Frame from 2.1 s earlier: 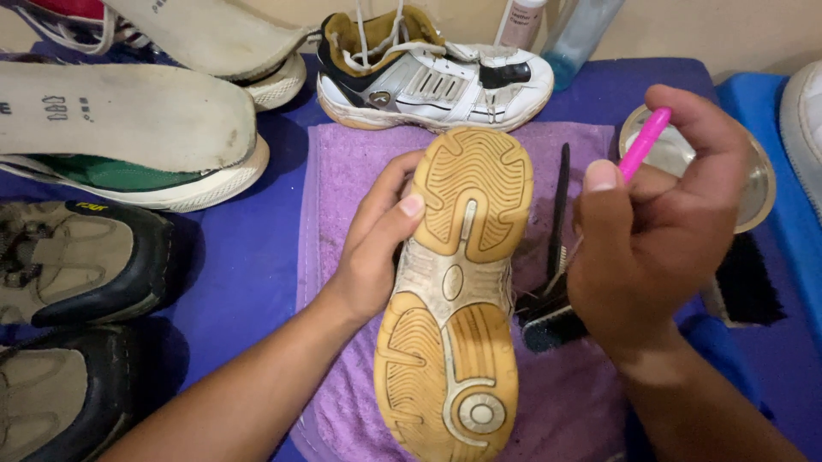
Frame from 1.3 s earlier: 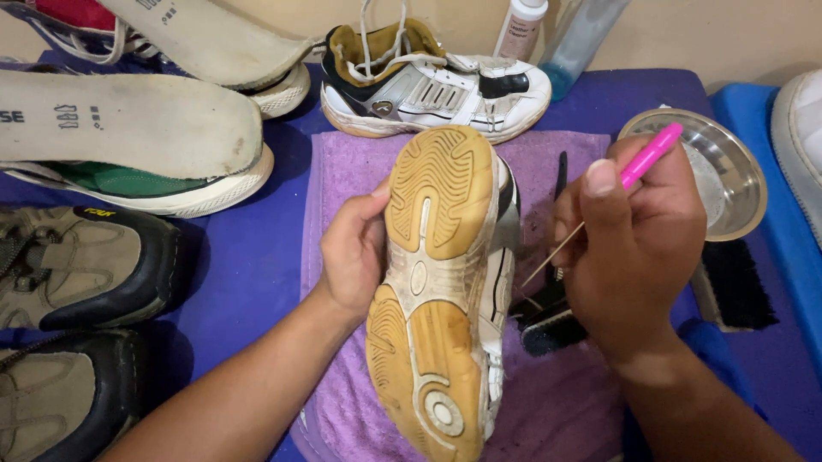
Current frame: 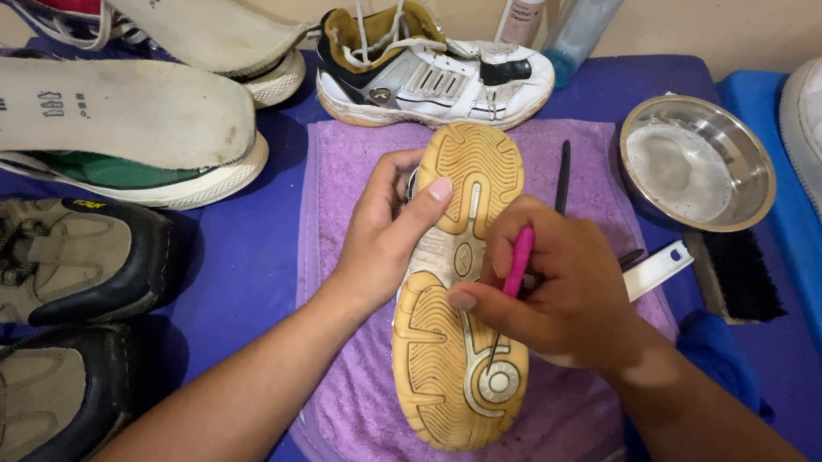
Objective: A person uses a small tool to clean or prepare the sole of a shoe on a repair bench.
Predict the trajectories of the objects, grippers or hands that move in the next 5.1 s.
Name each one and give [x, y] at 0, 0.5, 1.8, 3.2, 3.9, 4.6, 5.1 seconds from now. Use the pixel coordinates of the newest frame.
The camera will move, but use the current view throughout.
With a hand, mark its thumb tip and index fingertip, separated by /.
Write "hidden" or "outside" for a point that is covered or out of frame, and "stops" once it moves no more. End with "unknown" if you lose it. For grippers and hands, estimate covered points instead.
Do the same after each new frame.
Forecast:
pink-handled metal pick: [515, 280] [518, 306] [536, 273] [473, 275] [473, 265] [577, 148] [585, 141]
right hand: [450, 296]/[507, 271] [450, 310]/[511, 290] [502, 231]/[541, 284] [435, 274]/[458, 216] [454, 261]/[466, 227] [589, 120]/[607, 111] [607, 109]/[621, 99]

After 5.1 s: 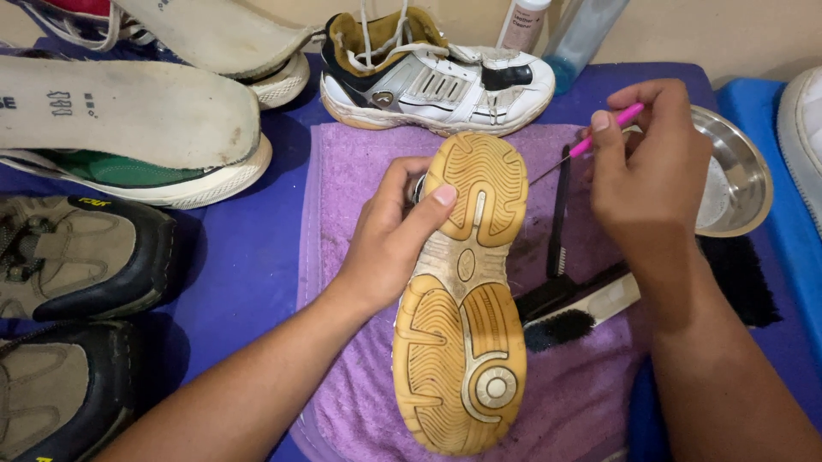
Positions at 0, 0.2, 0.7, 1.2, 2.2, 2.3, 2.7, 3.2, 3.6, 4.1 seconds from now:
pink-handled metal pick: [584, 146] [586, 149] [593, 160] [621, 196] [528, 243] [514, 260] [476, 309] [470, 327] [470, 327] [573, 226]
right hand: [606, 115]/[619, 106] [609, 109]/[619, 100] [603, 108]/[619, 102] [634, 114]/[628, 115] [492, 265]/[512, 197] [478, 295]/[494, 218] [442, 340]/[446, 274] [433, 356]/[432, 291] [433, 353]/[426, 294] [556, 222]/[535, 158]

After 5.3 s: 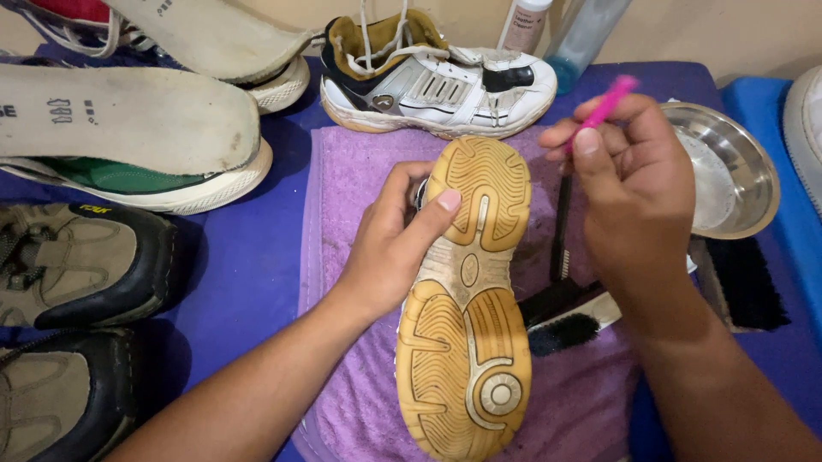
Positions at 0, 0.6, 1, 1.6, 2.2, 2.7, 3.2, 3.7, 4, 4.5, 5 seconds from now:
white sneaker with tan rubber sole: [466, 294] [467, 294] [466, 293] [459, 294] [459, 295] [453, 298] [454, 286] [454, 289] [461, 291] [459, 287] [449, 286]
pink-handled metal pick: [593, 118] [748, 138] [716, 146] [689, 144] [647, 113] [636, 177] [638, 193] [640, 208] [642, 217] [549, 296] [643, 177]
left hand: [451, 196]/[449, 177] [449, 194]/[447, 174] [450, 195]/[449, 173] [438, 195]/[445, 181] [438, 195]/[448, 181] [426, 196]/[446, 184] [429, 191]/[446, 177] [429, 194]/[447, 179] [444, 196]/[451, 174] [442, 197]/[452, 174] [425, 194]/[454, 163]
right hand: [579, 130]/[584, 115] [708, 122]/[721, 127] [638, 138]/[677, 138] [609, 144]/[639, 146] [594, 156]/[629, 93] [680, 126]/[627, 175] [672, 363]/[673, 358] [697, 333]/[691, 338] [574, 185]/[588, 239] [495, 306]/[485, 295] [620, 177]/[583, 209]

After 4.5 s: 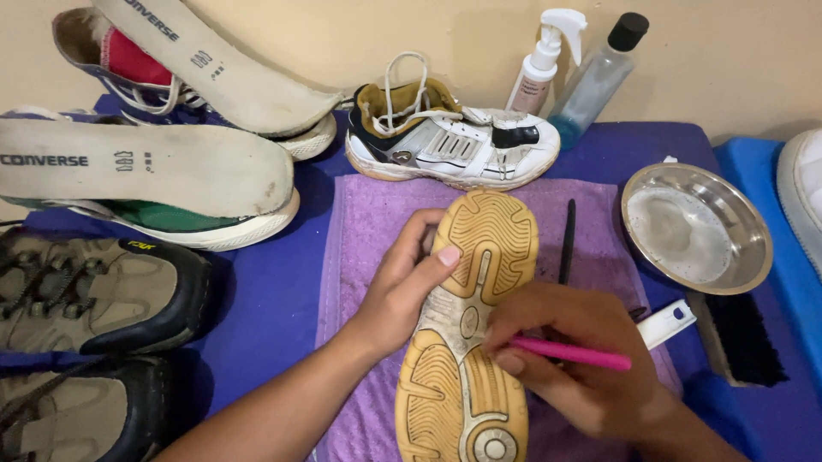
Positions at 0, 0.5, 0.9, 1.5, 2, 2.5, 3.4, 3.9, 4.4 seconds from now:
white sneaker with tan rubber sole: [467, 334] [458, 332] [450, 324] [439, 317] [423, 274] [431, 217] [510, 242] [494, 240] [510, 252]
pink-handled metal pick: [550, 349] [635, 243] [669, 244] [559, 286] [543, 274] [585, 259] [735, 236] [704, 222] [717, 219]
left hand: [454, 250]/[463, 228] [438, 247]/[465, 217] [396, 242]/[440, 221] [368, 231]/[392, 224] [319, 233]/[336, 193] [314, 219]/[325, 170] [332, 210]/[383, 186] [327, 212]/[368, 190] [356, 234]/[371, 225]
right hand: [500, 357]/[491, 345] [614, 243]/[583, 267] [631, 239]/[608, 237] [520, 264]/[517, 271] [515, 286]/[494, 241] [518, 287]/[544, 196] [663, 219]/[754, 166] [634, 218]/[709, 162] [652, 212]/[730, 157]

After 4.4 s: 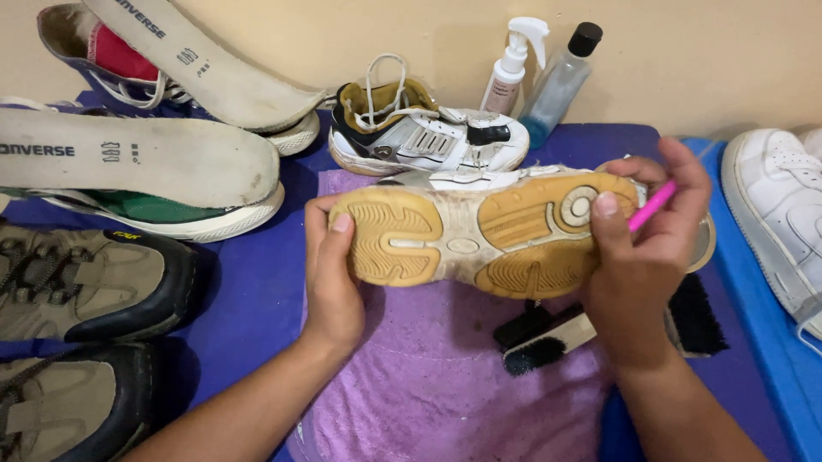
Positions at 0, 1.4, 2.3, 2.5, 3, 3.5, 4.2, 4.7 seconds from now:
white sneaker with tan rubber sole: [482, 234] [515, 187] [455, 203] [456, 206] [460, 197] [450, 202] [449, 204] [444, 207]
pink-handled metal pick: [658, 200] [573, 223] [588, 207] [590, 208] [553, 239] [544, 251] [568, 243] [560, 239]
left hand: [340, 219]/[354, 213] [434, 255]/[448, 229] [440, 225]/[439, 188] [435, 233]/[438, 192] [420, 230]/[430, 183] [417, 232]/[431, 194] [393, 228]/[425, 181] [436, 253]/[439, 200]
right hand: [604, 195]/[667, 146] [509, 263]/[554, 168] [614, 186]/[549, 209] [572, 213]/[557, 239] [517, 247]/[512, 260] [507, 256]/[507, 266] [547, 249]/[517, 265] [544, 241]/[510, 261]

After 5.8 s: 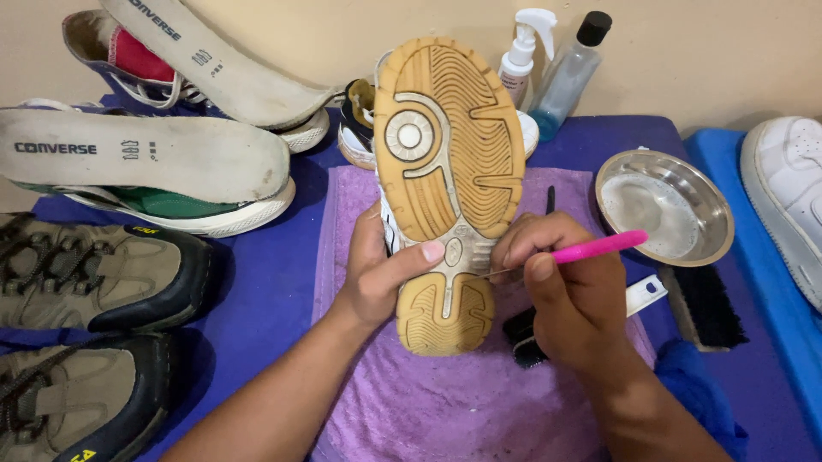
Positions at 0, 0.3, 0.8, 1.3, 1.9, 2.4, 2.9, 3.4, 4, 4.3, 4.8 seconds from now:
pink-handled metal pick: [573, 253] [573, 261] [572, 258] [571, 252] [562, 263] [555, 272] [550, 272] [547, 245] [524, 239] [513, 232] [532, 238]
left hand: [437, 244]/[450, 199] [439, 241]/[449, 197] [437, 243]/[445, 196] [450, 246]/[440, 202] [394, 216]/[441, 184] [396, 219]/[438, 191] [406, 231]/[441, 200] [427, 233]/[436, 194] stops
right hand: [537, 258]/[511, 261] [534, 264]/[510, 267] [537, 263]/[510, 266] [535, 259]/[511, 261] [518, 264]/[500, 267] [510, 274]/[494, 273] [496, 269]/[486, 278] [483, 248]/[574, 157] [471, 244]/[555, 204] [473, 235]/[529, 188] [488, 239]/[572, 172]

